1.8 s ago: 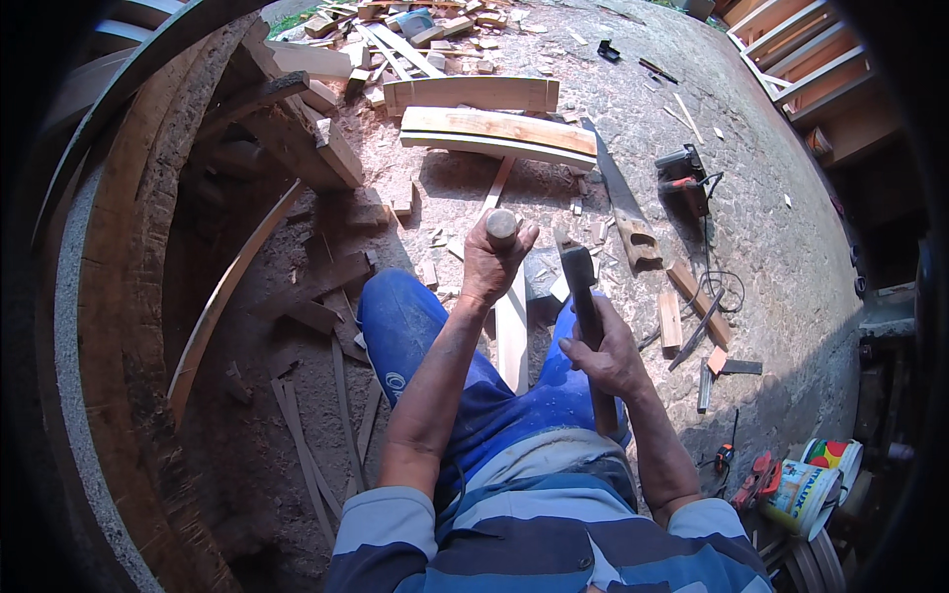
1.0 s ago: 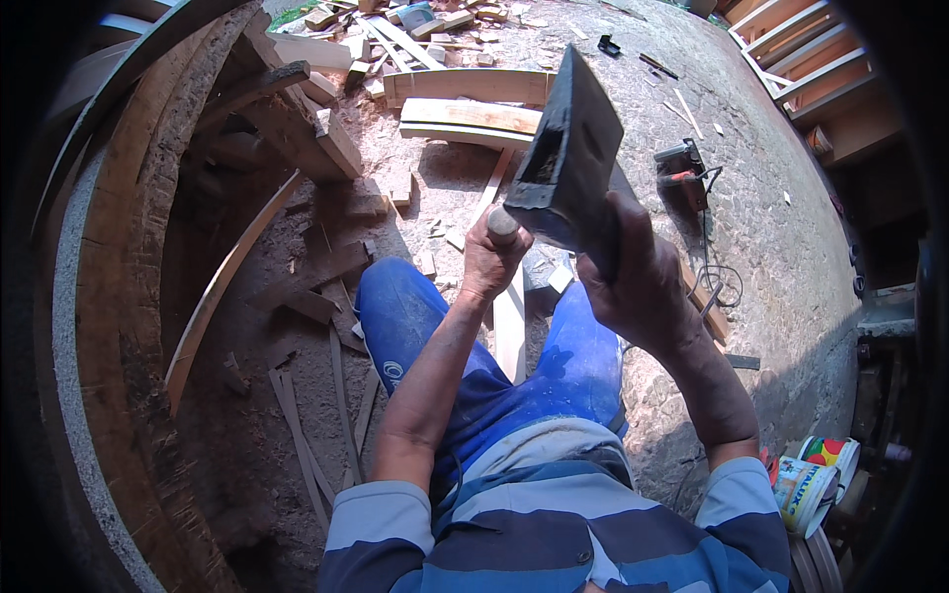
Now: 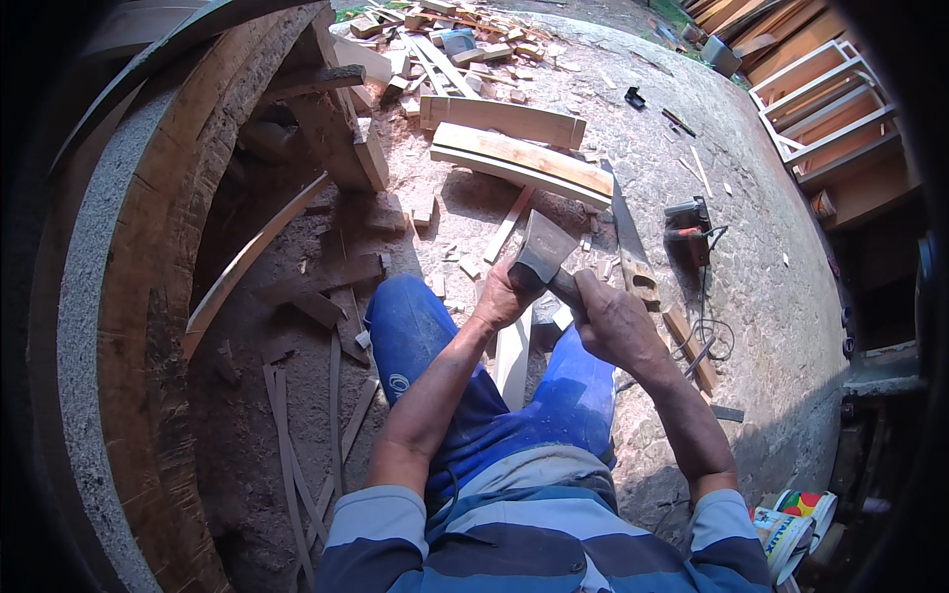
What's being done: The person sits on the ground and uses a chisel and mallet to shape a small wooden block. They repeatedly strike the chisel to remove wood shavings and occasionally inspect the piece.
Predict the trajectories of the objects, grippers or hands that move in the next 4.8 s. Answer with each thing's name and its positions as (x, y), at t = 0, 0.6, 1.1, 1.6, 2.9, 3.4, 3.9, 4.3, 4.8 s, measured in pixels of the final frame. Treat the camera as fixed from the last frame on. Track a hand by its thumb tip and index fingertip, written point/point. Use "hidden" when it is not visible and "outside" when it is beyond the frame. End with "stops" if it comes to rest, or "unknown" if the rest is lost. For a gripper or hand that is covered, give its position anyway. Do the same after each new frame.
hatchet with dark handle: (564, 285) (580, 296) (605, 315) (610, 347) (618, 354) (589, 393) (548, 420) (544, 434) (548, 437)
wooden-handled chisel: hidden (450, 242) (560, 282) (579, 315) (529, 378) (515, 370) (505, 342) (493, 356) (512, 363)
pale notched wooden plank: (513, 350) (513, 350) (513, 350) (516, 349) (560, 357) stops
left hand: (545, 284)/(543, 262) (483, 223)/(473, 229) (504, 289)/(497, 293) (517, 346)/(473, 326) (544, 386)/(542, 373) (534, 376)/(525, 363) (528, 369)/(521, 359) (515, 359)/(508, 350) (529, 364)/(524, 354)
right hand: (577, 310)/(581, 289) (566, 322)/(580, 299) (583, 336)/(591, 319) (594, 357)/(599, 345) (589, 377)/(601, 353) (582, 415)/(595, 390) (566, 420)/(568, 414) (560, 436)/(563, 434) (564, 442)/(566, 438)

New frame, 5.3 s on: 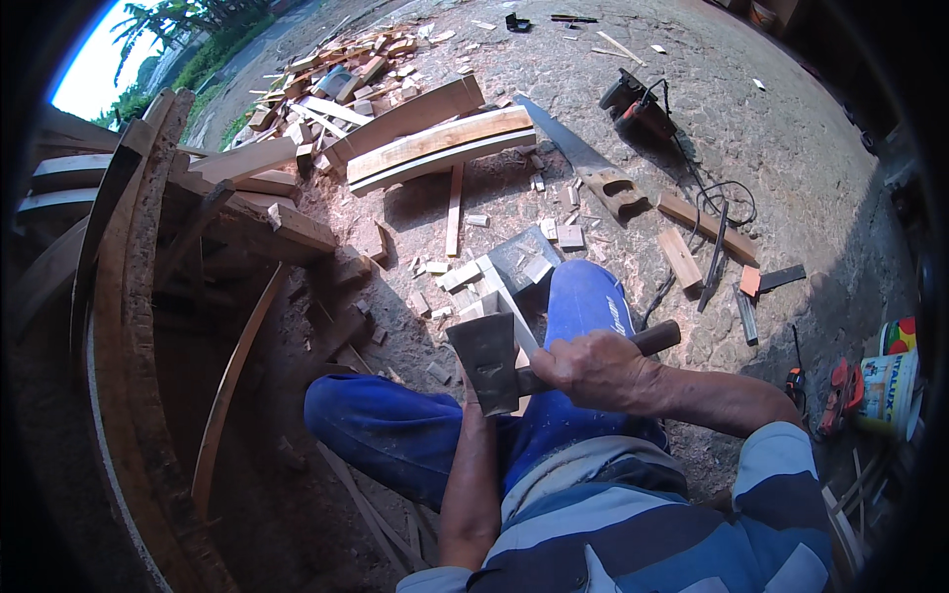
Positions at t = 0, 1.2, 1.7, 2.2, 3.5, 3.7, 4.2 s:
hatchet with dark handle: (531, 377) (543, 380) (597, 312) (599, 321) (503, 253) (534, 244) (676, 98)
wooden-handled chisel: hidden (496, 312) (419, 215) (436, 236) (428, 251) (427, 254) (464, 232)
left hand: (508, 334)/(505, 327) (508, 329)/(508, 320) (450, 215)/(414, 207) (467, 226)/(456, 228) (475, 239)/(467, 234) (457, 241)/(444, 244) (492, 225)/(484, 227)
right hand: (562, 368)/(562, 363) (574, 373)/(568, 368) (591, 342)/(598, 315) (590, 355)/(598, 327) (523, 275)/(516, 242) (533, 277)/(531, 240) (548, 163)/(560, 122)

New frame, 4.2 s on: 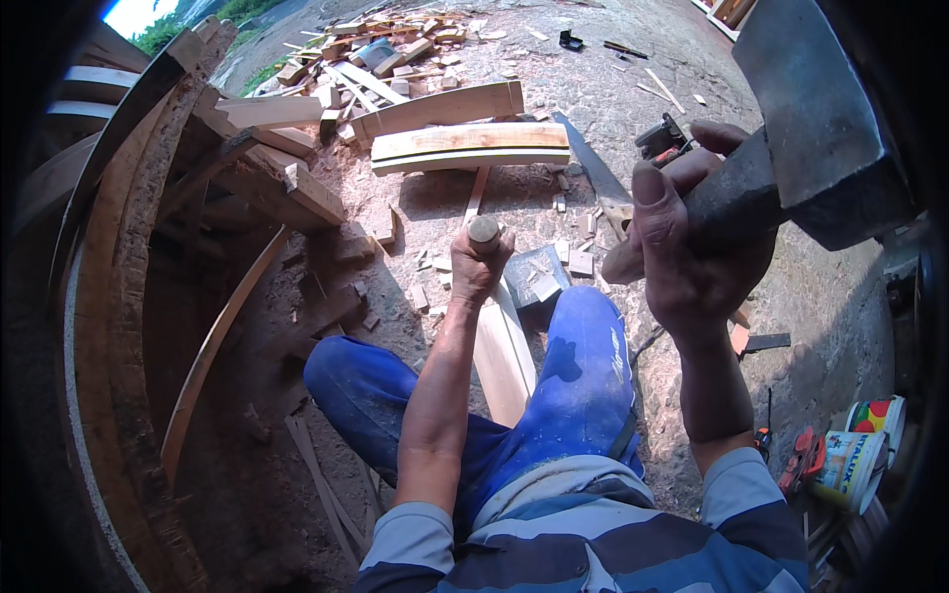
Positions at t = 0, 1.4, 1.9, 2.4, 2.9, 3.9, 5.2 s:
hatchet with dark handle: (756, 185) (567, 226) (545, 243) (588, 248) (596, 320) (590, 266) (587, 304)
wooden-handled chisel: (483, 239) (490, 224) (458, 237) (532, 224) (561, 308) (529, 245) (433, 248)
left hand: (513, 237)/(505, 237) (521, 226)/(511, 221) (479, 224)/(469, 222) (462, 196)/(499, 188) (499, 291)/(488, 287) (498, 235)/(505, 219) (461, 229)/(458, 248)
right hand: (624, 206)/(649, 171) (566, 260)/(572, 222) (568, 267)/(568, 243) (571, 271)/(583, 247) (594, 335)/(609, 322) (566, 284)/(576, 271) (561, 329)/(573, 311)

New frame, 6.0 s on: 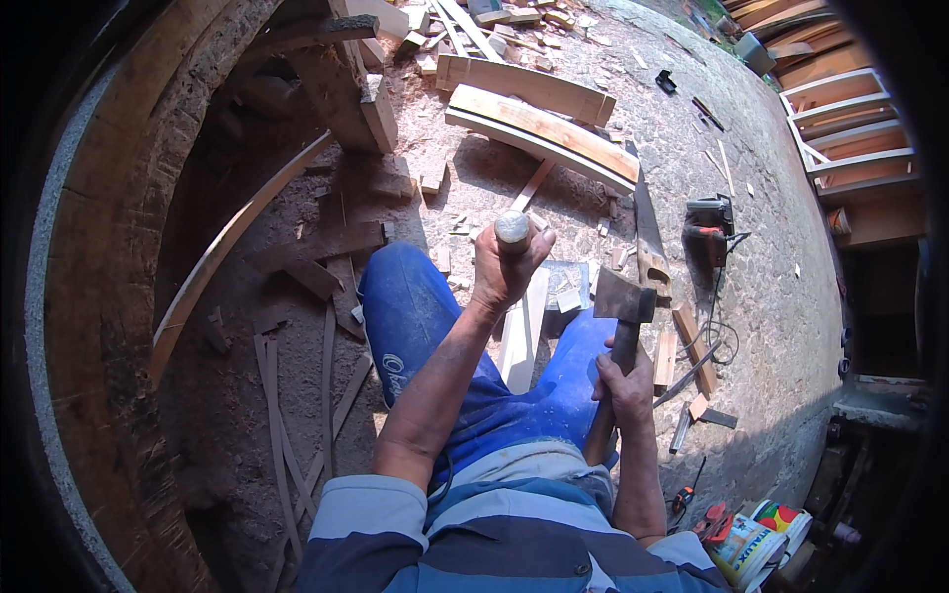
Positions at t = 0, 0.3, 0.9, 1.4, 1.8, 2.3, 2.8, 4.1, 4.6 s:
hatchet with dark handle: (624, 344) (615, 329) (567, 273) (610, 257) (583, 232) (574, 244) (588, 248) (574, 251) (583, 266)
left hand: (549, 234)/(537, 250) (543, 227)/(532, 244) (554, 253)/(552, 239) (537, 226)/(528, 242) (549, 232)/(538, 226) (569, 246)/(559, 224) (554, 238)/(548, 236) (571, 262)/(558, 241) (575, 269)/(566, 250)
right hand: (599, 355)/(607, 343) (589, 346)/(603, 318) (598, 281)/(592, 256) (606, 291)/(614, 246) (598, 265)/(596, 232) (607, 258)/(605, 245) (604, 276)/(605, 251) (608, 273)/(605, 257) (604, 291)/(608, 274)

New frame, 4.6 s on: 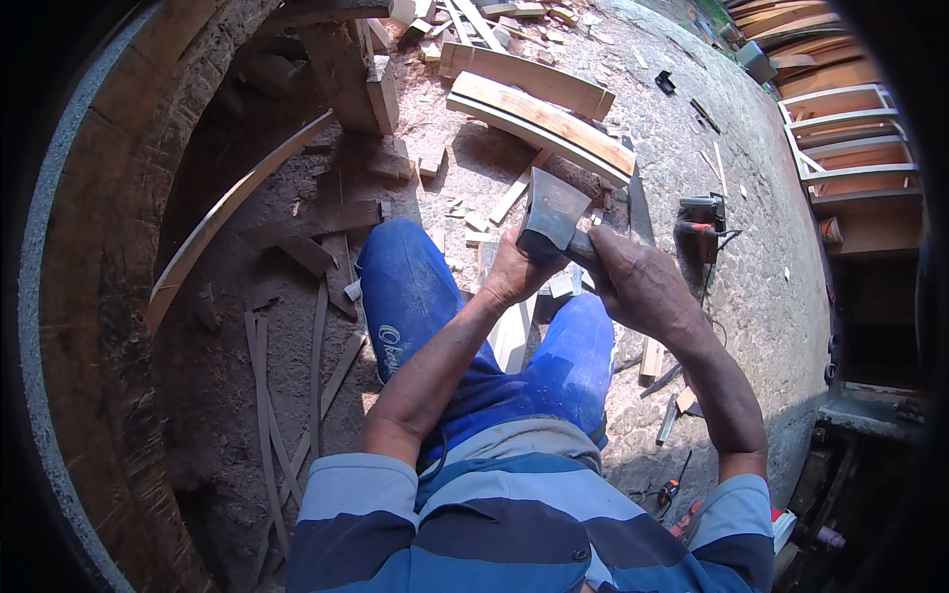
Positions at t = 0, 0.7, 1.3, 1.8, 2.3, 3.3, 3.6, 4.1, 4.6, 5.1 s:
hatchet with dark handle: (578, 245) (585, 243) (577, 230) (595, 232) (592, 238) (590, 242) (592, 245) (592, 260) (581, 268) (612, 255)
wooden-handled chisel: hidden (523, 218) hidden hidden hidden hidden hidden hidden hidden (541, 208)
left hand: (570, 249)/(561, 231) (558, 227)/(552, 210) (573, 243)/(564, 214) (580, 255)/(573, 237) (572, 247)/(569, 227) (573, 252)/(575, 233) (572, 254)/(575, 236) (572, 258)/(572, 237) (564, 271)/(563, 252) (559, 193)/(557, 194)
right hand: (598, 269)/(603, 253) (595, 272)/(600, 242) (606, 255)/(608, 235) (608, 258)/(609, 236) (595, 266)/(599, 238) (599, 274)/(602, 256) (600, 273)/(599, 254) (596, 284)/(603, 264) (596, 295)/(602, 277) (584, 270)/(597, 252)

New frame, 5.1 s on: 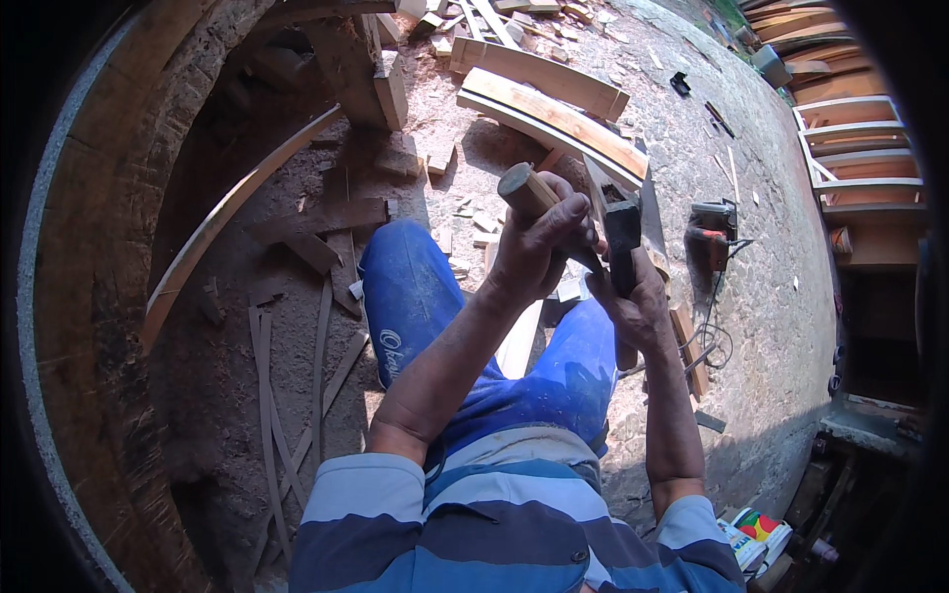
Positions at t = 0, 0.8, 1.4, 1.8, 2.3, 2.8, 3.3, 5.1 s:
hatchet with dark handle: (623, 267) (602, 350) (602, 358) (611, 358) (610, 357) (613, 357) (611, 364) (614, 367)
wooden-handled chisel: (552, 216) (574, 321) (573, 329) (581, 328) (589, 330) (594, 329) (590, 333) (588, 335)
pale notched wooden plank: (517, 334) (517, 334) (518, 317) (552, 161) (560, 205) (512, 217) (468, 296) (490, 334)
left hand: (571, 203)/(568, 203) (487, 256)/(487, 263) (531, 332)/(498, 292) (576, 156)/(513, 89) (569, 253)/(624, 231) (513, 274)/(569, 276) (462, 366)/(493, 377) (499, 343)/(460, 328)
right hand: (593, 281)/(608, 263) (590, 357)/(606, 351) (594, 364)/(608, 357) (603, 366)/(614, 356) (601, 365)/(614, 357) (601, 362)/(614, 359) (599, 364)/(613, 359) (605, 370)/(612, 361)

